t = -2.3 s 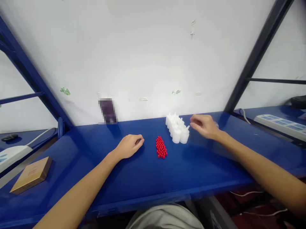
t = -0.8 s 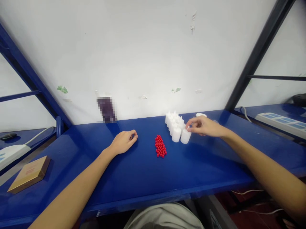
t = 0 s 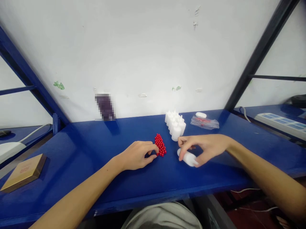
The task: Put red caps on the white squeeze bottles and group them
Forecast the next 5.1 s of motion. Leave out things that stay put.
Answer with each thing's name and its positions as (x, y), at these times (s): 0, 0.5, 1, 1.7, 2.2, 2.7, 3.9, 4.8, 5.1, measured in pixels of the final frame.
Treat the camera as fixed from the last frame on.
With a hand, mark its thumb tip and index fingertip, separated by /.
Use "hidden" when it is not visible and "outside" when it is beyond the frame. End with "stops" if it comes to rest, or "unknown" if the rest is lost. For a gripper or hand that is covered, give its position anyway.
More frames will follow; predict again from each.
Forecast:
stack of white nozzle lids: (189, 158) (176, 155) (169, 142) (171, 143) (171, 146) (177, 135) hidden hidden (171, 145)
white nozzle lid: hidden hidden (163, 135) (166, 138) (146, 132) (136, 129) stops
small red cap: hidden hidden (159, 126) (162, 134) (161, 137) hidden (135, 126) hidden hidden
small red cap: hidden hidden hidden hidden hidden hidden (160, 143) (133, 121) (134, 124)
left hand: (154, 156)/(157, 156) (154, 153)/(156, 152) (159, 126)/(157, 126) (163, 135)/(160, 135) (166, 142)/(168, 139) (134, 126)/(134, 124) (162, 149)/(165, 147) (135, 124)/(134, 124) (134, 123)/(133, 127)
right hand: (195, 167)/(181, 161) (177, 161)/(168, 158) (162, 139)/(155, 139) (163, 133)/(164, 146) (161, 137)/(168, 150) (161, 139)/(171, 141) (160, 144)/(167, 153) (161, 140)/(162, 145) (165, 138)/(164, 145)

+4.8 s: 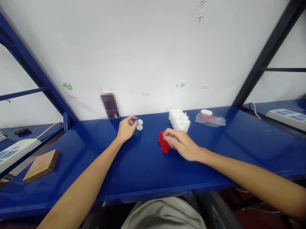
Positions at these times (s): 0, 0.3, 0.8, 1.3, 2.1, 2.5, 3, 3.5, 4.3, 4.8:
stack of white nozzle lids: hidden (175, 142) (176, 138) (174, 141) (176, 145) (174, 148) (173, 147) (181, 135) (179, 124) hidden
small red cap: hidden hidden hidden hidden (170, 141) (166, 141) (137, 115) (138, 116) (139, 118) (139, 118)
left hand: (139, 121)/(138, 122) (138, 120)/(137, 125) (160, 151)/(163, 150) (162, 148)/(162, 148) (171, 143)/(172, 141) (173, 144)/(172, 145) (137, 117)/(138, 115) (139, 119)/(140, 114) (153, 135)/(156, 136) (156, 140)/(159, 140)
right hand: (165, 137)/(166, 142) (169, 135)/(168, 142) (171, 128)/(170, 139) (167, 132)/(169, 145) (168, 136)/(167, 140) (166, 139)/(165, 144) (165, 138)/(164, 143) (177, 134)/(175, 136) (181, 120)/(178, 121) (180, 123)/(177, 123)

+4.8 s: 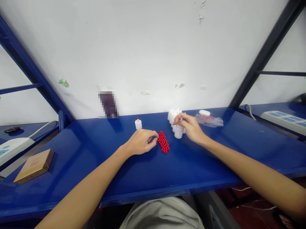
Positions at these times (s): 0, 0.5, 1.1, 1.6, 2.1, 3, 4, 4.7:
stack of white nozzle lids: (178, 131) (179, 136) (177, 139) (173, 138) (173, 141) (175, 139) stops
white nozzle lid: hidden hidden (176, 131) (172, 134) (172, 138) (149, 118) (138, 120) (138, 120)
small red cap: hidden hidden hidden (167, 135) (167, 137) (143, 114) (138, 115) (138, 115)
left hand: (155, 140)/(158, 140) (156, 143)/(159, 143) (158, 144)/(157, 143) (168, 137)/(166, 136) (167, 140)/(167, 138) (145, 117)/(145, 117) (156, 143)/(159, 143) (158, 142)/(159, 142)
right hand: (179, 123)/(176, 123) (177, 127)/(175, 125) (171, 134)/(172, 140) (166, 138)/(168, 141) (167, 139)/(171, 145) (168, 128)/(169, 140) (171, 128)/(168, 137) (169, 129)/(169, 139)

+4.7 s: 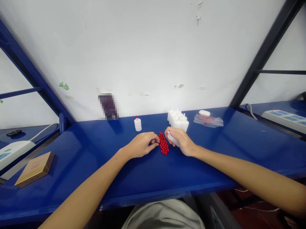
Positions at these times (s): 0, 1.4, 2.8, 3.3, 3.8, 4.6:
stack of white nozzle lids: (174, 139) hidden (175, 146) (176, 146) (178, 138) (178, 144)
white nozzle lid: (171, 135) (126, 113) (137, 118) stops
small red cap: hidden (130, 110) (137, 114) stops
left hand: (158, 144)/(159, 144) (135, 111)/(133, 112) unknown
right hand: (168, 131)/(168, 140) (163, 134)/(171, 143) (173, 150)/(169, 153) (175, 153)/(172, 153) (168, 145)/(169, 142) (165, 137)/(168, 143)

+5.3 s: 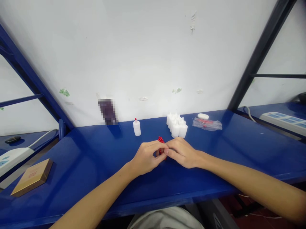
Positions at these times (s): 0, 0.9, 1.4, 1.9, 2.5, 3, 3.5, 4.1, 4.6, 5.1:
stack of white nozzle lids: hidden (175, 143) (173, 153) (173, 147) (175, 149) (172, 148) (170, 151) hidden hidden (175, 142)
small red cap: hidden hidden hidden hidden (163, 142) (163, 144) hidden hidden (138, 125) (139, 126)
left hand: (166, 152)/(167, 153) (145, 136)/(144, 132) (147, 139)/(148, 139) (160, 147)/(162, 148) (162, 146)/(165, 142) (163, 147)/(164, 145) (162, 151)/(166, 152) (166, 152)/(170, 152) (141, 127)/(141, 126) (143, 131)/(145, 126)
right hand: (163, 150)/(169, 159) (167, 148)/(167, 150) (169, 160)/(165, 160) (164, 154)/(165, 153) (164, 135)/(166, 144) (165, 153)/(167, 150) (159, 155)/(160, 149) (164, 150)/(157, 146) (169, 140)/(161, 138) (162, 148)/(165, 146)

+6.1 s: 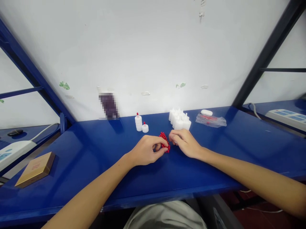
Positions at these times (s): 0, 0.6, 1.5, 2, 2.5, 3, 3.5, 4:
stack of white nozzle lids: hidden (177, 145) (180, 137) (182, 133) (193, 118) (188, 117) hidden hidden
stack of white nozzle lids: (186, 125) (186, 125) (186, 125) (186, 125) (186, 125) (186, 125) (186, 126) (182, 140)
small red cap: hidden (172, 141) (150, 125) (141, 118) (143, 120) stops
left hand: (166, 149)/(167, 149) (170, 144)/(171, 143) (172, 149)/(174, 150) (144, 122)/(143, 122) (144, 123)/(144, 121) (145, 123)/(146, 119) (164, 157)/(167, 155) (162, 154)/(165, 153)
right hand: (171, 135)/(173, 144) (171, 135)/(175, 149) (168, 144)/(171, 150) (170, 132)/(172, 136) (193, 119)/(189, 114) (189, 114)/(188, 110) (188, 116)/(186, 114) (179, 130)/(178, 130)

